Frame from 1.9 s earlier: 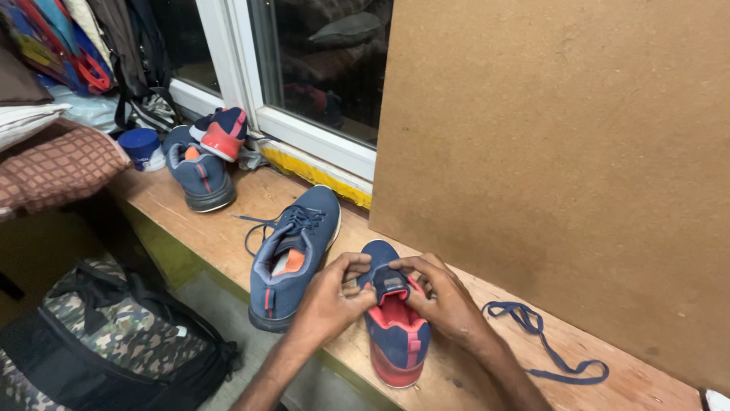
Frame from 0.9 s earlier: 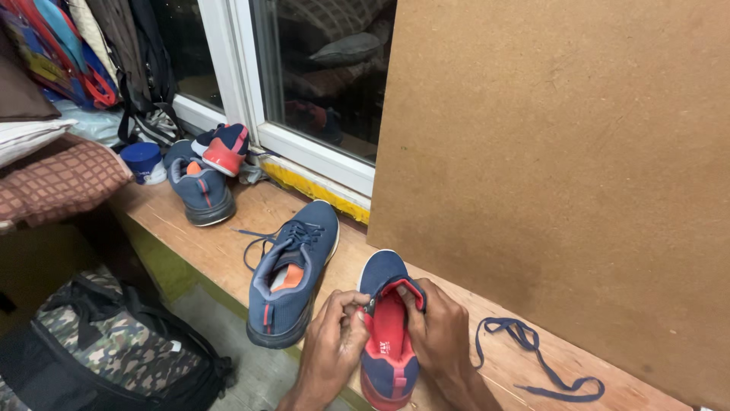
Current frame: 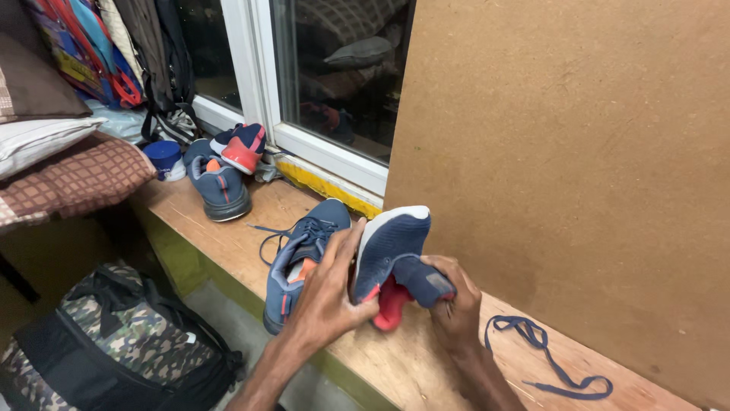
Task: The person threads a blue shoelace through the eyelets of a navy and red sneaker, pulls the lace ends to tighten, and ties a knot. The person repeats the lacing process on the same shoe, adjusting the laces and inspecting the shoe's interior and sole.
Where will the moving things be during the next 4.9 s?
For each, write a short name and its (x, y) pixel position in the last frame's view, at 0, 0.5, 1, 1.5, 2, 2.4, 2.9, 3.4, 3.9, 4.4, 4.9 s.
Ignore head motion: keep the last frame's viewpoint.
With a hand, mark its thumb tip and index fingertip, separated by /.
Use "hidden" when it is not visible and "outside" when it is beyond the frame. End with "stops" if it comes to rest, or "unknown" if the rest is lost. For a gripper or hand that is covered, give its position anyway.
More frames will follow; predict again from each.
small navy and red sneaker: (394, 265) (425, 264) (413, 266) (405, 273) (418, 264) (433, 243) (430, 241) (433, 227) (403, 259) (413, 254) (429, 274)
left hand: (373, 303)/(358, 219) (388, 283)/(407, 259) (383, 288)/(412, 273) (383, 286)/(411, 270) (383, 274)/(418, 235) (396, 262)/(429, 240) (363, 295)/(372, 292) (348, 306)/(348, 283) (353, 307)/(349, 277) (380, 306)/(372, 274) (400, 286)/(397, 259)
right hand: (433, 285)/(428, 263) (433, 285)/(465, 237) (420, 298)/(441, 255) (425, 293)/(430, 258) (429, 302)/(452, 238) (445, 280)/(473, 262) (457, 280)/(481, 269) (441, 274)/(471, 262) (437, 289)/(449, 264) (459, 271)/(468, 261) (463, 265)/(468, 263)

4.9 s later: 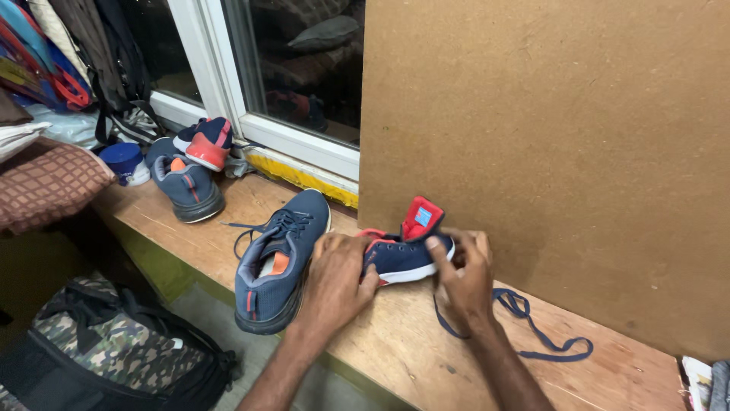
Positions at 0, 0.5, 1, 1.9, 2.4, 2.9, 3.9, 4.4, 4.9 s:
small navy and red sneaker: (401, 253) (385, 279) (386, 287) (389, 290) (383, 279) (381, 293) (392, 296) (387, 292) (389, 276)
left hand: (373, 268)/(368, 242) (366, 289)/(372, 264) (378, 262)/(373, 237) (363, 280)/(372, 245) (359, 264)/(353, 252) (365, 266)/(367, 256) (370, 279)/(368, 271) (366, 262)/(362, 247) (367, 268)/(375, 247)
right hand: (434, 241)/(440, 238) (409, 274)/(401, 258) (400, 284)/(392, 271) (384, 310)/(375, 258) (398, 267)/(398, 265) (386, 275)/(377, 258) (389, 274)/(382, 275) (392, 270)/(383, 278) (465, 283)/(458, 276)

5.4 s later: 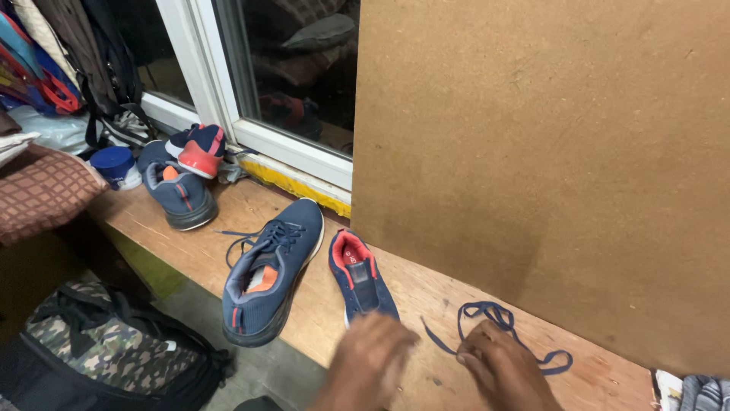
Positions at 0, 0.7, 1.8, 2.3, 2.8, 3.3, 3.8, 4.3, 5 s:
blue shoelace: (500, 323) (471, 307) (449, 322) (398, 256) (325, 239) (424, 268) (474, 244) (438, 287) (529, 293)
left hand: (402, 353)/(411, 331) (392, 229)/(382, 244) (410, 269)/(405, 268) (290, 203)/(286, 204) (269, 193)/(266, 195) (421, 221)/(414, 222) (338, 232)/(332, 245) (367, 235)/(367, 238) (367, 249)/(365, 263)
right hand: (458, 356)/(462, 346) (462, 276)/(454, 285) (418, 272)/(414, 281) (460, 285)/(455, 300) (509, 297)/(501, 287) (416, 235)/(407, 240) (596, 259)/(590, 266) (509, 277)/(516, 249) (584, 264)/(567, 261)

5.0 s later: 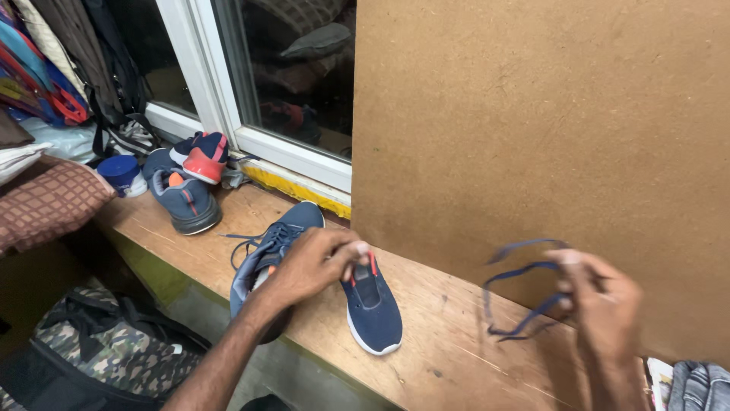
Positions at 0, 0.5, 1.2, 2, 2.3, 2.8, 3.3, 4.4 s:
small navy and red sneaker: (370, 299) (343, 297) (265, 328) (193, 357) (226, 351) (307, 351) (337, 350) (313, 342)
blue shoelace: (519, 285) (520, 342) (486, 340) (482, 338) (492, 342) (402, 316) (415, 304) (413, 273)
large gray-blue laced sneaker: (269, 260) (269, 260) (279, 252) (194, 242) (209, 244) (295, 215) (315, 259) (336, 270)
left hand: (367, 248)/(366, 262) (340, 278)/(336, 256) (251, 320)/(225, 273) (187, 320)/(150, 298) (208, 321)/(176, 294) (315, 268)/(278, 239) (409, 287)/(386, 261) (338, 328)/(321, 312)
right hand: (569, 257)/(554, 255) (566, 328)/(556, 326) (516, 332)/(513, 327) (515, 333)/(509, 327) (521, 332)/(514, 326) (415, 296)/(409, 286) (413, 316)/(402, 300) (385, 318)/(394, 276)

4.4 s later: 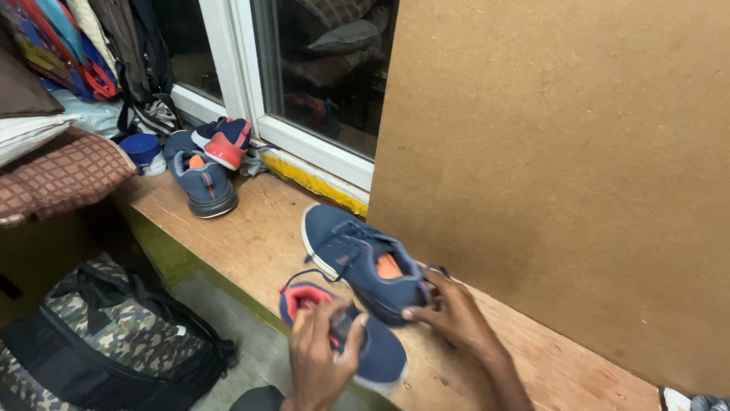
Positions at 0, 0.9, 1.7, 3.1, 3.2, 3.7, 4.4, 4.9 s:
small navy and red sneaker: (346, 333) (380, 291) (379, 285) (397, 309) (401, 309) (403, 309) (407, 313) (410, 305)
blue shoelace: (439, 274) (474, 262) (461, 291) (461, 291) (437, 324) (452, 333) (522, 305) (484, 326)
large gray-blue laced sneaker: (365, 263) (283, 239) stops
left hand: (363, 322)/(348, 304) (407, 274)/(411, 259) (373, 285)/(367, 257) (398, 310)/(390, 276) (397, 310)/(393, 279) (404, 292)/(402, 266) (403, 289)/(399, 270) (463, 307)/(466, 284)
right hand: (407, 318)/(418, 275) (530, 256)/(534, 242) (378, 286)/(373, 255) (434, 283)/(431, 265) (425, 305)/(422, 295) (444, 304)/(444, 310) (553, 276)/(552, 279) (479, 302)/(477, 294)

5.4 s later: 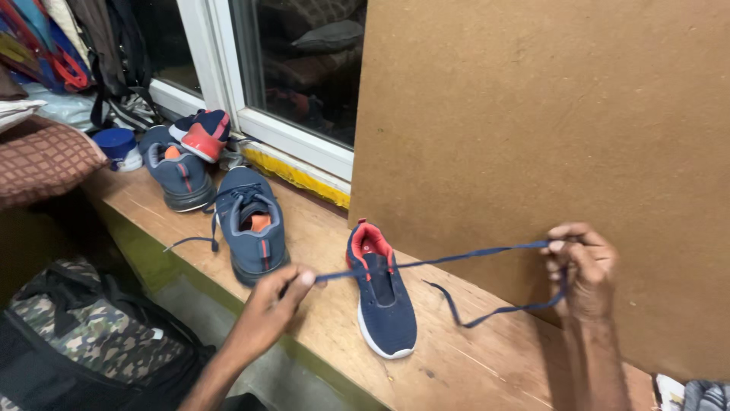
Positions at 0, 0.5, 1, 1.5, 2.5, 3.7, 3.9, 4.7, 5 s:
small navy and red sneaker: (381, 291) (381, 291) (381, 291) (366, 281) (369, 280) (373, 281) (371, 281) (378, 279) (379, 279)
blue shoelace: (479, 253) (456, 289) (406, 290) (429, 327) (466, 314) (470, 315) (466, 314) (432, 323) (428, 319)
left hand: (310, 277)/(322, 290) (341, 312)/(344, 292) (353, 309)/(357, 303) (377, 328)/(364, 284) (366, 319)/(362, 283) (365, 322)/(361, 299) (367, 314)/(356, 293) (368, 315)/(364, 298) (368, 309)/(365, 284)
right hand: (559, 242)/(554, 236) (357, 334)/(345, 287) (379, 301)/(374, 285) (389, 293)/(389, 288) (380, 296)/(383, 288) (377, 299)/(374, 295) (376, 297)/(375, 290) (403, 285)/(399, 280) (398, 291)/(395, 281)

